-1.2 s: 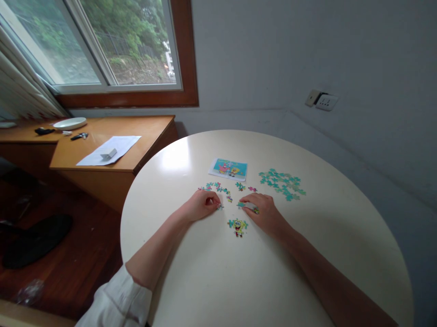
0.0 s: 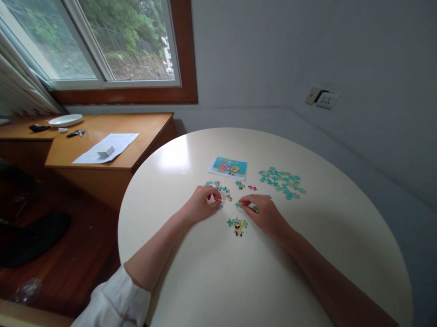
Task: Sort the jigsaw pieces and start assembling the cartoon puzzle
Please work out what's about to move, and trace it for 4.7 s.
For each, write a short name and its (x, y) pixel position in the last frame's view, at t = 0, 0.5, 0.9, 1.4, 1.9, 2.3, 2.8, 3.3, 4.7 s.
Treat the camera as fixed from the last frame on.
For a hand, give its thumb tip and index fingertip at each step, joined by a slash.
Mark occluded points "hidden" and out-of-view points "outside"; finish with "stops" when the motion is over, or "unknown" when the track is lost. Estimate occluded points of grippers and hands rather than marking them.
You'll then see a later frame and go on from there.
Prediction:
teal jigsaw piece: (239, 205) (234, 206) (234, 206) (232, 208) (228, 213) (226, 214) (228, 215) (229, 216) (226, 205)
left hand: (219, 201)/(220, 203) (229, 210)/(232, 204) (229, 209)/(234, 204) (228, 212)/(230, 208) (225, 218)/(225, 213) (224, 218)/(224, 213) (227, 218)/(225, 214) (230, 219)/(227, 215) (225, 208)/(226, 205)
right hand: (243, 204)/(239, 204) (238, 204)/(237, 204) (237, 206)/(236, 204) (237, 207)/(234, 205) (239, 207)/(235, 205) (239, 208)/(236, 209) (237, 211)/(235, 212) stops

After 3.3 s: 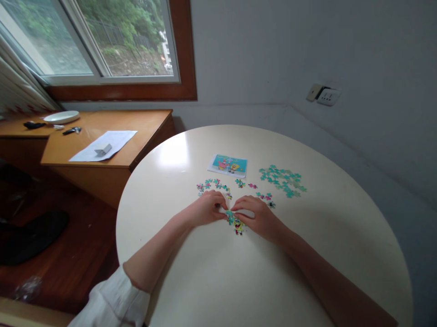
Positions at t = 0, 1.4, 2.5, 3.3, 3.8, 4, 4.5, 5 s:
teal jigsaw piece: (229, 214) (226, 204) stops
left hand: (230, 218)/(226, 214) (225, 207)/(225, 203) (219, 206)/(220, 204) (199, 184)/(200, 186) (197, 187)/(204, 186) (196, 188)/(203, 186) (195, 186)/(201, 183) (198, 189)/(201, 187)

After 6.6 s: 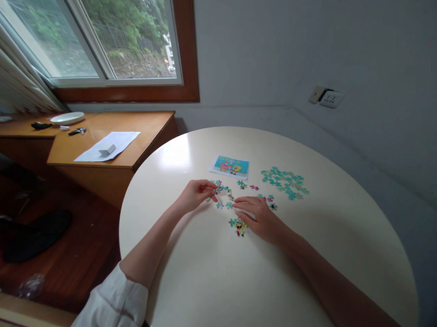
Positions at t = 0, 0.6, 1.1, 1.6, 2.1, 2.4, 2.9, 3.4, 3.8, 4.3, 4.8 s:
pink and blue patterned jigsaw piece: (214, 198) (217, 202) (218, 201) (219, 200) (220, 201) (221, 203) (223, 208) (220, 206) (221, 206) (220, 209) (221, 210)
left hand: (219, 191)/(217, 191) (221, 197)/(218, 196) (215, 201)/(220, 196) (216, 202)/(220, 198) (216, 203)/(221, 200) (220, 206)/(222, 204) (221, 209)/(225, 208) (218, 204)/(223, 204) (220, 205)/(223, 205) (219, 206)/(219, 205) (216, 207)/(229, 201)

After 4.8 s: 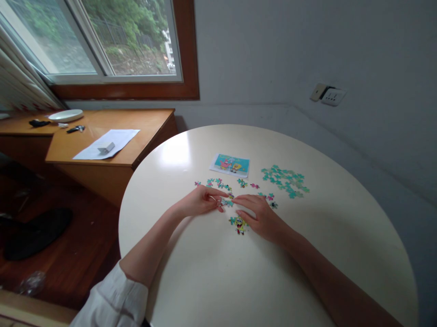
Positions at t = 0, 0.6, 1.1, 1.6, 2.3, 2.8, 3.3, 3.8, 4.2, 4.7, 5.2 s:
pink and blue patterned jigsaw piece: (221, 209) (221, 210) (220, 209) (221, 208) (224, 209) (224, 210) (224, 210) (223, 211) (223, 211) (225, 213) (227, 217)
left hand: (216, 205)/(229, 200) (216, 207)/(229, 205) (218, 211)/(229, 203) (220, 212)/(229, 205) (225, 215)/(224, 207) (225, 218)/(221, 208) (226, 219)/(219, 208) (226, 220)/(218, 209) (227, 221)/(219, 210) (228, 223)/(219, 212) (228, 228)/(222, 217)

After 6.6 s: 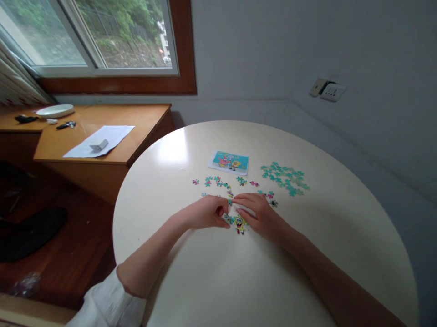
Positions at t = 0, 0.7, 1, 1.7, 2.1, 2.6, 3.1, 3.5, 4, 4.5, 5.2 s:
pink and blue patterned jigsaw piece: (227, 218) (225, 206) (223, 203) (216, 190) (213, 187) (211, 183) (211, 182) (211, 183) (208, 183) (198, 181) (201, 184)
left hand: (228, 228)/(224, 218) (225, 212)/(225, 207) (222, 208)/(225, 204) (217, 192)/(217, 185) (215, 190)/(217, 184) (211, 187)/(213, 180) (211, 185)/(212, 179) (210, 186)/(211, 179) (210, 185)/(210, 180) (201, 179)/(198, 175) (202, 184)/(201, 179)
right hand: (238, 208)/(230, 203) (238, 208)/(230, 204) (238, 207)/(230, 204) (249, 196)/(241, 194) (257, 189)/(248, 187) (274, 184)/(265, 181) (286, 185)/(277, 179) (284, 186)/(274, 180) (284, 188)/(274, 183) (279, 190)/(268, 186) (269, 192)/(260, 190)

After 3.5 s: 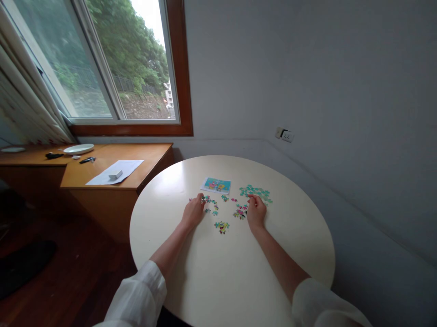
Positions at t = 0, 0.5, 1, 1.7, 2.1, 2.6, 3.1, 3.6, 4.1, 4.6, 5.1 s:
pink and blue patterned jigsaw piece: (203, 200) (201, 200) (194, 198) (196, 200) (200, 206) (201, 208) stops
left hand: (203, 202)/(203, 198) (203, 202)/(203, 198) (196, 197)/(194, 194) (197, 201)/(196, 197) (201, 208)/(202, 203) (202, 210)/(203, 205) (203, 212)/(204, 207) (194, 207)/(202, 204) (199, 208)/(199, 205) (195, 208)/(199, 205) (197, 208)/(203, 207)
right hand: (252, 199)/(247, 196) (251, 200)/(246, 198) (248, 201)/(242, 200) (241, 203)/(236, 203) stops

